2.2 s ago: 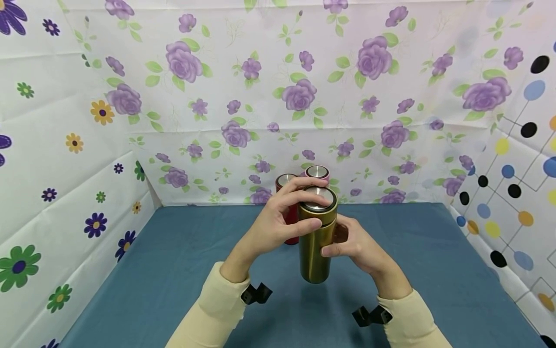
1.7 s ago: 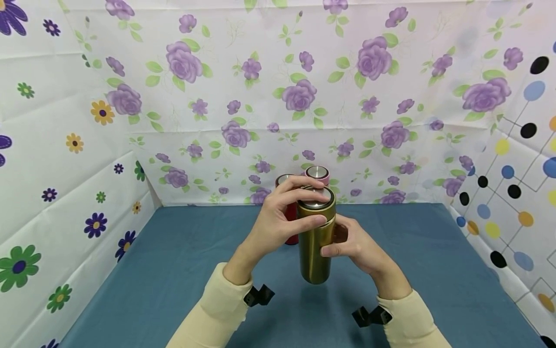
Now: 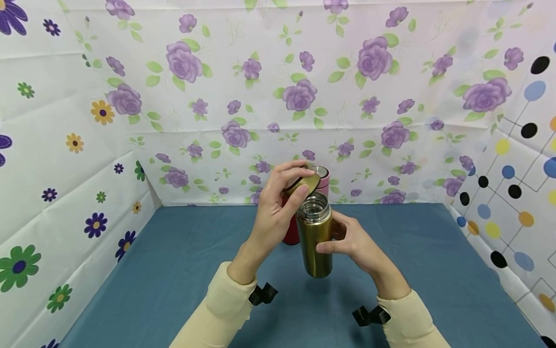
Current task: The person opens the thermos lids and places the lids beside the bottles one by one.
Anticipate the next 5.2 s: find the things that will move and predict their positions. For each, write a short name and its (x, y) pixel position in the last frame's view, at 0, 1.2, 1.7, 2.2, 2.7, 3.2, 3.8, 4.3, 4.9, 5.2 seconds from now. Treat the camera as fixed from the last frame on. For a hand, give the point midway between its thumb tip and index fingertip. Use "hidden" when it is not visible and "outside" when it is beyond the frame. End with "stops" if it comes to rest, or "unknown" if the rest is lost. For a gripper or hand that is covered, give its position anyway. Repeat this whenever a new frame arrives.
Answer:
gold thermos bottle: (316, 239) (318, 237) (319, 236) (319, 236) (318, 236) (317, 236) (308, 237) (292, 235) (279, 233) (273, 232)
gold thermos lid: (302, 184) (285, 182) (285, 184) (280, 185) (275, 190) (266, 195) (249, 198) (236, 199) (225, 200) (219, 200)
left hand: (305, 181) (282, 186) (277, 186) (270, 188) (264, 193) (258, 196) (242, 200) (230, 201) (219, 201) (214, 201)
right hand: (308, 225) (312, 224) (313, 224) (312, 224) (311, 224) (311, 224) (301, 223) (286, 225) (272, 223) (267, 221)

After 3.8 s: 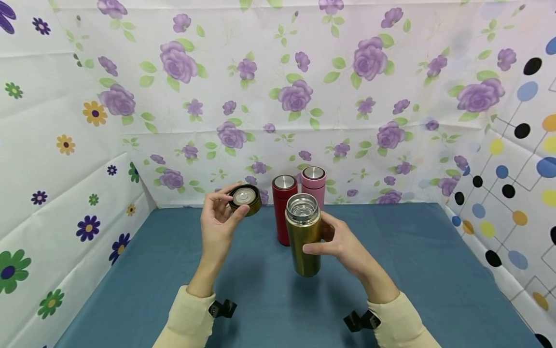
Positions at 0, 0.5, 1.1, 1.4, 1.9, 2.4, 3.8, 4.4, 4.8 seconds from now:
gold thermos bottle: (304, 238) (286, 236) (274, 234) (271, 232) (256, 226) (247, 221) (234, 214) (230, 211) (226, 214)
gold thermos lid: (245, 199) (229, 199) (220, 200) (216, 201) (211, 202) (202, 209) (199, 221) (202, 228) (204, 235)
left hand: (238, 201) (225, 202) (215, 202) (210, 203) (204, 203) (197, 208) (194, 217) (198, 223) (203, 229)
right hand: (298, 224) (282, 226) (269, 224) (263, 222) (248, 217) (239, 212) (227, 206) (224, 204) (222, 207)

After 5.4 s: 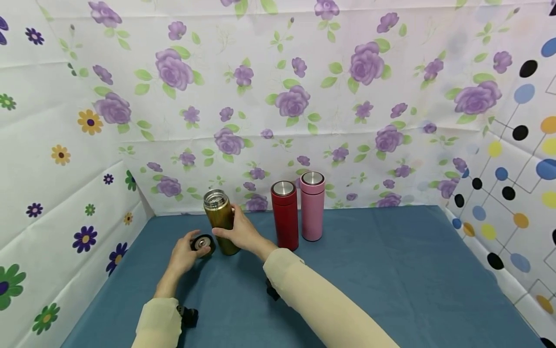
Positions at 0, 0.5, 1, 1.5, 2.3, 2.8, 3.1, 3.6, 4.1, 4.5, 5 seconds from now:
left hand: (203, 237) (197, 224) (191, 210) (190, 198) (227, 195) (255, 193) (261, 193) (267, 198) (270, 200) (272, 200) (276, 201)
right hand: (221, 213) (226, 207) (229, 203) (230, 204) (258, 202) (284, 199) (291, 200) (303, 199) (307, 201) (306, 202) (302, 203)

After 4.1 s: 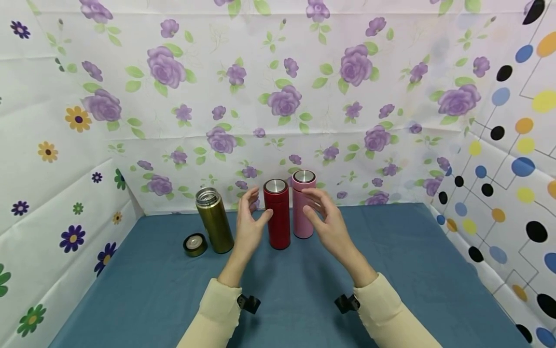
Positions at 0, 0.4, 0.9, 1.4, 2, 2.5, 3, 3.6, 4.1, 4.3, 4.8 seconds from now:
red thermos lid with steel top: (275, 189) (275, 189) (275, 189) (275, 189) (275, 189) (275, 189) (275, 189) (276, 188) (278, 189) (280, 189) (288, 187)
left hand: (263, 198) (264, 198) (268, 199) (272, 199) (277, 203) (279, 206) (279, 207) (279, 207) (282, 207) (284, 207) (290, 208)
right hand: (299, 198) (299, 199) (295, 200) (292, 199) (287, 197) (283, 196) (282, 196) (279, 194) (279, 193) (281, 192) (286, 190)

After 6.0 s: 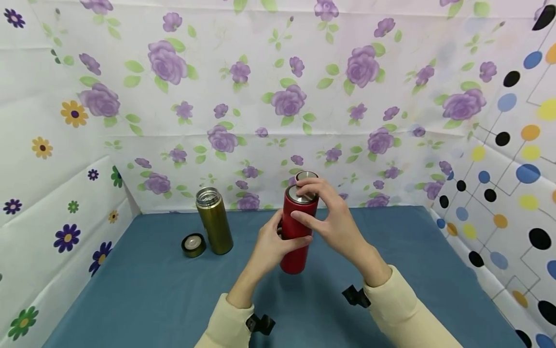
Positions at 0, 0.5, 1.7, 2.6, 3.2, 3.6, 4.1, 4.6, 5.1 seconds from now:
left hand: (298, 221) (303, 226) (301, 227) (304, 227) (301, 224) (304, 230) (303, 228) (302, 226) (306, 232)

